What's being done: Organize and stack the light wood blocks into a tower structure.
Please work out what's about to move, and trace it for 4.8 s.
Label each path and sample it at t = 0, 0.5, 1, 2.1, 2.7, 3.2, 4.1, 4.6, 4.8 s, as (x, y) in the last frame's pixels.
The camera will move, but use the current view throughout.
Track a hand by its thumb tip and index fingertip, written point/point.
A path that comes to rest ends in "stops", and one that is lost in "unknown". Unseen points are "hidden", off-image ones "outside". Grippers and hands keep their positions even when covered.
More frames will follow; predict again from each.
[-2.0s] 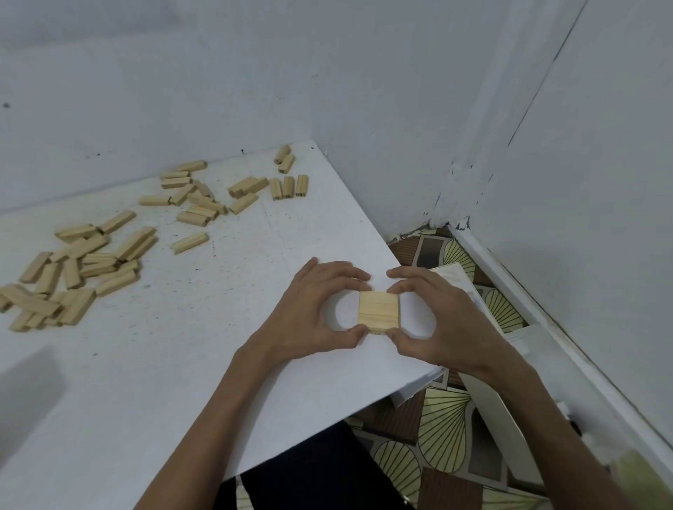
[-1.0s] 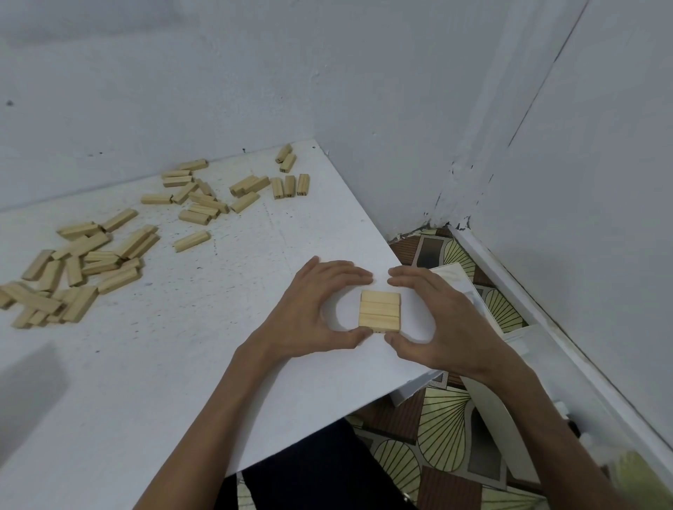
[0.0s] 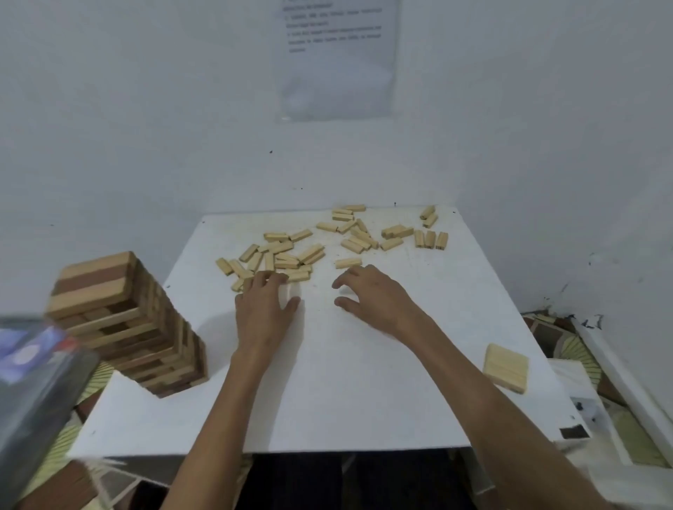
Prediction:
set of three light wood blocks: (298, 276) (293, 283) (299, 290) (356, 363) (358, 371) (359, 372) (466, 355) (506, 355) (507, 357)
left hand: (294, 298)/(285, 280) (282, 294)/(279, 289) (290, 296)/(288, 295) (354, 384)/(348, 340) (359, 388)/(356, 352) (355, 391)/(356, 355) (458, 375)/(460, 334) (497, 373)/(503, 335) (498, 375)/(506, 338)
right hand: (338, 296)/(337, 283) (304, 286)/(308, 279) (304, 294)/(306, 278) (362, 387)/(358, 341) (367, 394)/(361, 357) (366, 393)/(361, 357) (470, 380)/(468, 339) (507, 379)/(509, 340) (506, 382)/(513, 343)

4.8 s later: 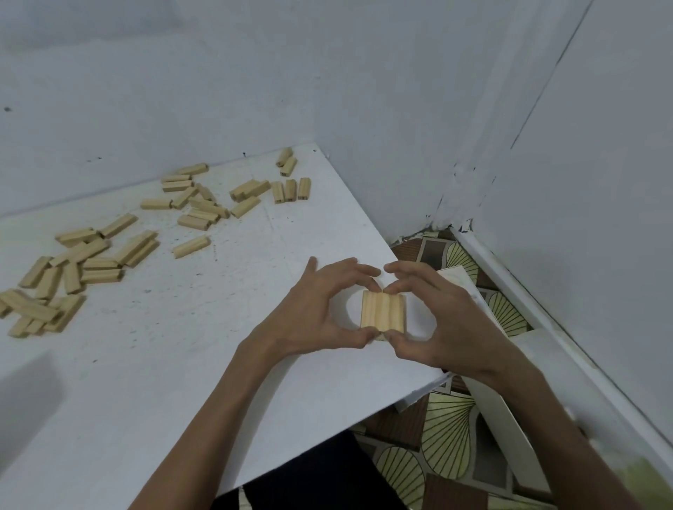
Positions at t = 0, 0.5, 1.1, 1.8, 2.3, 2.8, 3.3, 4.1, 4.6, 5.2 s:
set of three light wood blocks: hidden hidden hidden hidden hidden hidden (62, 306) (95, 309) stops
left hand: (375, 336)/(379, 289) (378, 335)/(379, 288) (378, 338)/(379, 291) (380, 337)/(379, 289) (379, 336)/(376, 278) (228, 305)/(221, 284) (85, 315)/(46, 300) (95, 315)/(74, 301) (77, 334)/(79, 300) (83, 328)/(76, 311)
right hand: (386, 338)/(387, 293) (386, 340)/(386, 294) (386, 341)/(385, 295) (385, 343)/(385, 295) (383, 341)/(385, 281) (263, 333)/(271, 285) (111, 314)/(111, 289) (136, 294)/(129, 272) (135, 300)/(119, 292) (113, 319)/(114, 307)

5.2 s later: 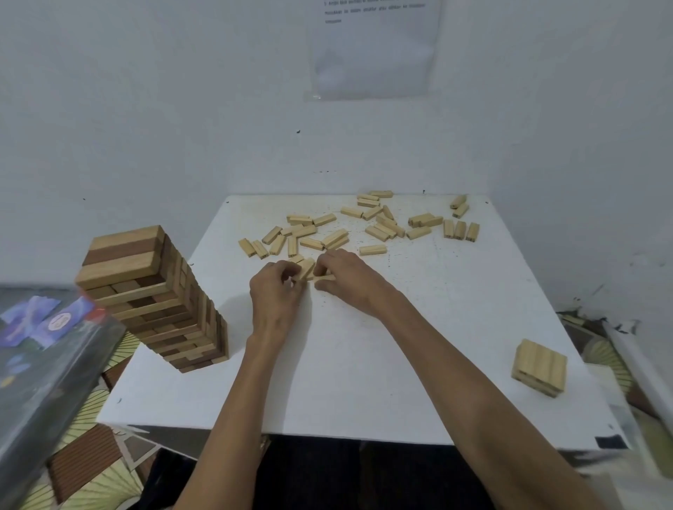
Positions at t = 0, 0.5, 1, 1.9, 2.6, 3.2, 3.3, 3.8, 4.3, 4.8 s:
set of three light wood blocks: (311, 272) (330, 301) (365, 363) (368, 366) (370, 367) (369, 367) (370, 367) (371, 368) (434, 353) (537, 354)
left hand: (298, 281)/(298, 268) (312, 301)/(316, 291) (356, 385)/(349, 339) (372, 382)/(366, 344) (364, 385)/(367, 349) (359, 383)/(367, 350) (359, 384)/(365, 351) (365, 389)/(361, 351) (424, 373)/(423, 329) (525, 369)/(527, 327)
right hand: (319, 282)/(320, 275) (340, 318)/(327, 285) (380, 387)/(377, 337) (380, 379)/(371, 341) (385, 385)/(376, 352) (384, 386)/(379, 355) (385, 386)/(379, 356) (380, 390)/(379, 353) (447, 383)/(445, 337) (554, 386)/(552, 341)

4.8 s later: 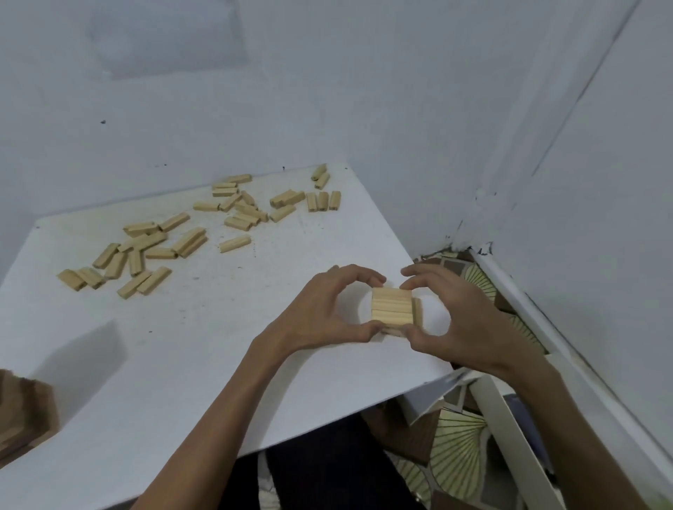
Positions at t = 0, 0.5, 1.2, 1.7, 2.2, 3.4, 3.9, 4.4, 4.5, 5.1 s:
set of three light wood blocks: (392, 306) (403, 306) (404, 309) (403, 310) (403, 311) (410, 306) stops
set of three light wood blocks: hidden hidden hidden hidden hidden hidden (151, 278) (157, 279) (159, 286) (208, 345)
left hand: (382, 324)/(380, 283) (392, 323)/(393, 286) (391, 325)/(394, 285) (393, 324)/(394, 287) (393, 324)/(393, 286) (203, 289)/(194, 270) (159, 281)/(127, 267) (161, 283)/(146, 277) (160, 290)/(148, 283) (209, 366)/(207, 332)
right hand: (406, 333)/(401, 290) (412, 327)/(417, 287) (411, 329)/(418, 291) (410, 331)/(417, 293) (410, 333)/(417, 293) (256, 297)/(258, 274) (211, 249)/(174, 226) (191, 250)/(188, 241) (195, 262)/(191, 254) (230, 363)/(222, 312)

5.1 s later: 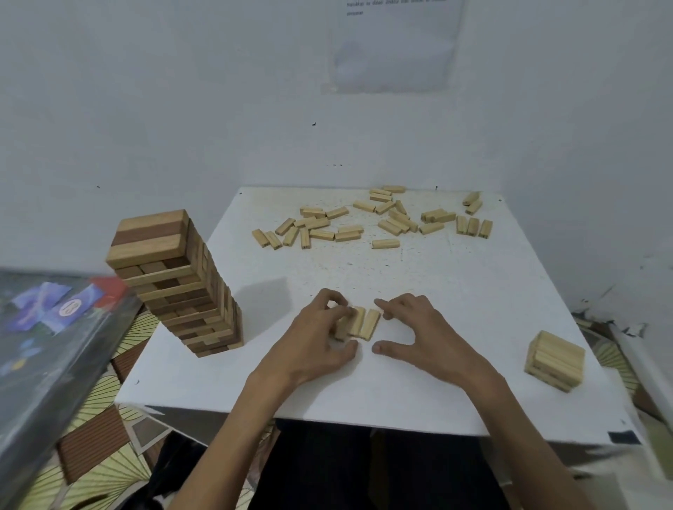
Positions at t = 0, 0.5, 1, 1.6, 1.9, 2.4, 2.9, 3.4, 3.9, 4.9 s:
set of three light wood blocks: (357, 323) (371, 337) (375, 349) (374, 347) (375, 347) (436, 338) (552, 346) (559, 350) (560, 352) (557, 355)
left hand: (356, 340)/(357, 312) (368, 354)/(372, 321) (367, 369)/(360, 316) (373, 365)/(371, 330) (375, 365)/(373, 331) (432, 357)/(435, 315) (549, 360)/(552, 319) (558, 362)/(564, 326) (557, 363)/(565, 328) (558, 370)/(567, 327)
right hand: (374, 344)/(374, 299) (375, 355)/(372, 321) (387, 376)/(383, 319) (377, 366)/(376, 330) (378, 367)/(377, 328) (443, 363)/(440, 321) (558, 372)/(560, 330) (570, 372)/(570, 334) (573, 374)/(573, 335) (569, 378)/(577, 329)

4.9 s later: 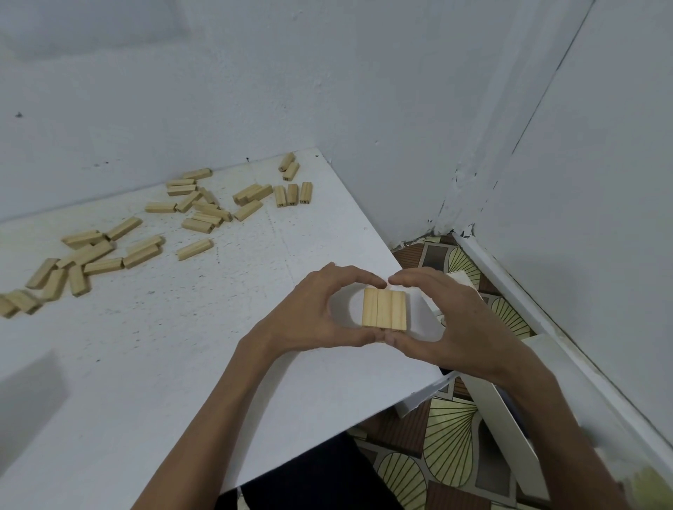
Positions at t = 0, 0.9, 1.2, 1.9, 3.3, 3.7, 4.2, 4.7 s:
set of three light wood blocks: hidden hidden hidden (126, 252) (186, 343) (191, 354) (188, 358) (190, 363)
left hand: (382, 332)/(383, 280) (183, 290)/(180, 276) (121, 290)/(109, 267) (120, 267)/(117, 252) (176, 352)/(175, 338) (207, 376)/(187, 353) (190, 377)/(178, 348) (192, 380)/(167, 335)
right hand: (389, 338)/(391, 279) (251, 293)/(249, 270) (192, 271)/(188, 256) (149, 257)/(143, 244) (222, 349)/(187, 313) (207, 352)/(183, 327) (200, 368)/(175, 337) (205, 377)/(185, 343)

